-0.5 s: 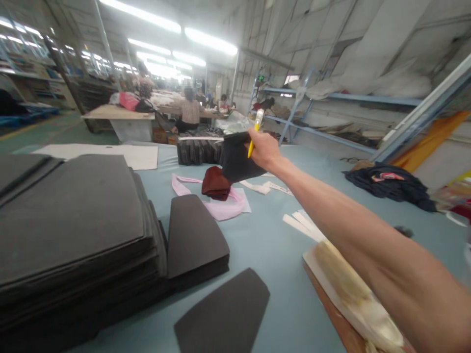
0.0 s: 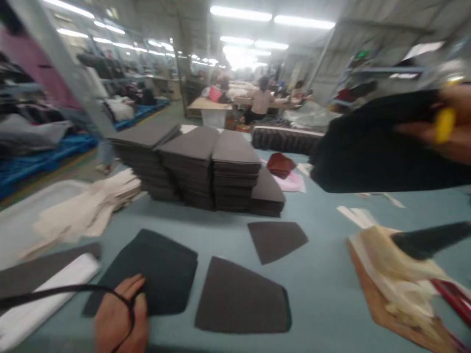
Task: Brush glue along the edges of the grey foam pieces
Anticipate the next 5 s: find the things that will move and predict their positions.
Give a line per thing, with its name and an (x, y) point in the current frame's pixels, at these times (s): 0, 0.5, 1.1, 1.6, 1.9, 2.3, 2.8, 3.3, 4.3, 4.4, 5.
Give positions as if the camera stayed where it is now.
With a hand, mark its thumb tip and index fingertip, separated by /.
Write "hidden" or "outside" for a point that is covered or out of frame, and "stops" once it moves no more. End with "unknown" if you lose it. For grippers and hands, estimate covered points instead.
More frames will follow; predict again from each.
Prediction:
yellow-handled glue brush: (342, 142) outside (166, 284) (134, 259) (98, 271) (63, 300) (64, 285) (102, 253) (159, 254) (162, 253) (173, 252)
bundle of black fabric pieces: (313, 167) outside outside (104, 348) (89, 348) (97, 342) (101, 339) (108, 326) (113, 307) (114, 307) (125, 301)

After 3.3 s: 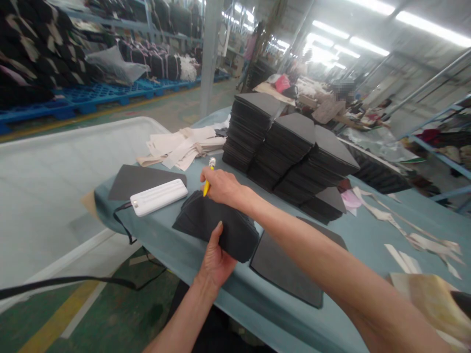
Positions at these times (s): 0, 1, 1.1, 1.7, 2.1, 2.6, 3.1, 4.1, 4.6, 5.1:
yellow-handled glue brush: (209, 177) (237, 199) (239, 199) (245, 202) (239, 194) (234, 189) (251, 191) outside outside (442, 338)
bundle of black fabric pieces: (217, 225) (212, 215) (211, 215) (209, 214) (207, 217) (206, 217) (211, 212) (218, 201) stops
left hand: (224, 224)/(230, 217) (231, 237)/(243, 242) (227, 240)/(239, 245) (215, 238)/(224, 245) (207, 236)/(210, 242) (199, 235)/(205, 239) (199, 235)/(199, 240) (298, 204)/(300, 215) (335, 205)/(317, 208) (351, 222)/(319, 214)
right hand: (206, 189)/(203, 180) (230, 204)/(229, 200) (232, 205)/(231, 201) (240, 207)/(237, 203) (236, 199)/(232, 194) (229, 194)/(227, 189) (245, 198)/(242, 193) outside/(443, 321) outside/(435, 351) outside/(418, 322)

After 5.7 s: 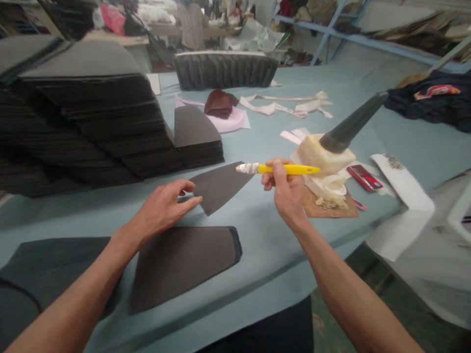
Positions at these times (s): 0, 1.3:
yellow-handled glue brush: (277, 169) (266, 169)
grey tapered foam piece: (217, 185) (227, 194)
left hand: (202, 198)/(196, 193) (216, 213)/(219, 198)
right hand: (278, 159)/(266, 167) (267, 164)/(254, 164)

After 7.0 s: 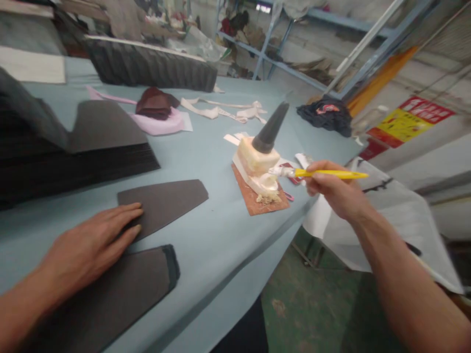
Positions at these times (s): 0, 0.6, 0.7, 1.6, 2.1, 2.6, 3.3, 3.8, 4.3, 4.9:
yellow-handled glue brush: (318, 174) (174, 197) (167, 202) (158, 214) (150, 217) (184, 202) (225, 182) (189, 173) (133, 172) (155, 171)
left hand: (132, 231)/(138, 216) (122, 228)/(141, 219) (121, 228)/(142, 219) (120, 227)/(144, 218) (118, 224)/(143, 216) (118, 225)/(140, 216) (119, 228)/(141, 214) (127, 230)/(144, 219) stops
right hand: (306, 176)/(305, 174) (154, 190)/(175, 201) (146, 197)/(168, 206) (129, 214)/(159, 217) (119, 218)/(149, 222) (163, 200)/(184, 205) (211, 176)/(225, 188) (170, 165)/(188, 178) (104, 163)/(130, 176) (130, 165)/(154, 177)

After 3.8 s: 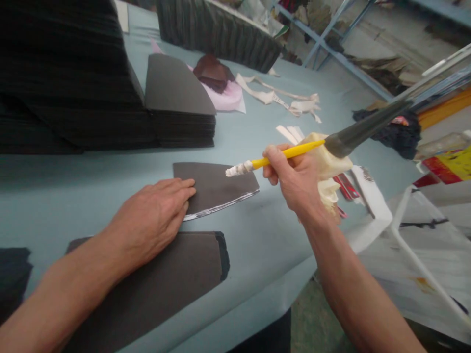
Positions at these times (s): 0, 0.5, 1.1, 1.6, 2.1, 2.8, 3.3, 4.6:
yellow-handled glue brush: (275, 158) (207, 141) (225, 146) (259, 151) (288, 153) (235, 148) (269, 151) (296, 181)
right hand: (261, 143)/(264, 163) (187, 123)/(198, 145) (206, 132)/(218, 153) (248, 139)/(253, 156) (274, 146)/(278, 159) (217, 135)/(226, 154) (255, 140)/(260, 157) (283, 169)/(286, 185)

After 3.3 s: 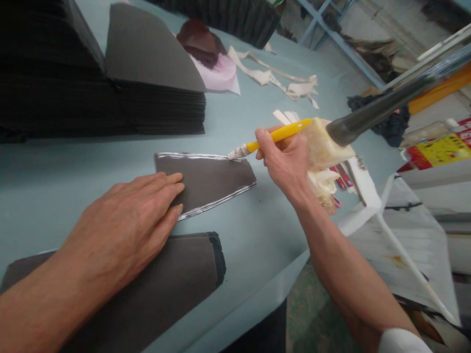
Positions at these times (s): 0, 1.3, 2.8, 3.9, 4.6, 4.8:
yellow-handled glue brush: (269, 139) (300, 174) (331, 219) (369, 256) (392, 314) (397, 317)
grey tapered foam piece: (202, 181) (202, 181) hidden (210, 174) (208, 170) (208, 171)
right hand: (254, 126)/(259, 146) (285, 161)/(288, 178) (333, 206)/(312, 212) (386, 252)/(345, 236) (399, 311)/(363, 300) (407, 315)/(366, 298)

